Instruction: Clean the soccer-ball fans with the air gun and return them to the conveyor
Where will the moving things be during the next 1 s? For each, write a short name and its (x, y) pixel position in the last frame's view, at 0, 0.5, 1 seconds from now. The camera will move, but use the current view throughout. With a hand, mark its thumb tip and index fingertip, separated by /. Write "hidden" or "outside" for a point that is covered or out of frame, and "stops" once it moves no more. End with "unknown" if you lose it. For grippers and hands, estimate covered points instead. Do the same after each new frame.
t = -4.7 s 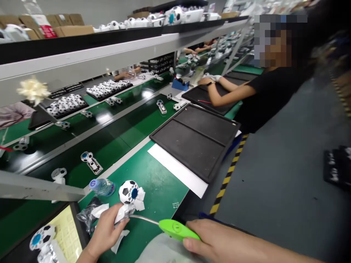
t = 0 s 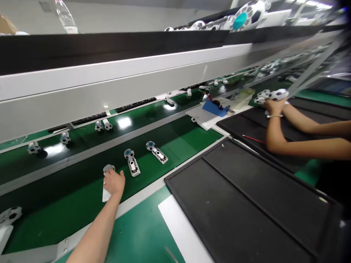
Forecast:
soccer-ball fan: (108, 183) (119, 185) outside
left hand: (123, 171)/(115, 169) (120, 184)/(123, 184) outside

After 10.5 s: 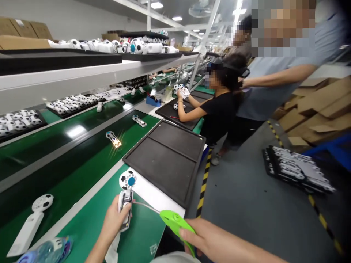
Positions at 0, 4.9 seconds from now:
green air gun: (177, 225) (218, 224)
soccer-ball fan: (126, 196) (143, 124)
soccer-ball fan: (31, 223) (165, 191)
left hand: (130, 201)/(130, 199) (160, 198)/(155, 195)
right hand: (179, 228)/(187, 250) (220, 236)/(217, 257)

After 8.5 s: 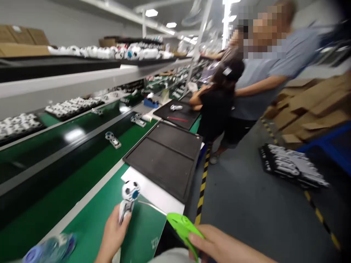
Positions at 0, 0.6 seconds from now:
green air gun: (184, 229) (176, 228)
soccer-ball fan: (128, 201) (135, 211)
left hand: (130, 211)/(128, 204) (132, 223)/(132, 211)
right hand: (184, 237)/(186, 259) (176, 228)/(192, 256)

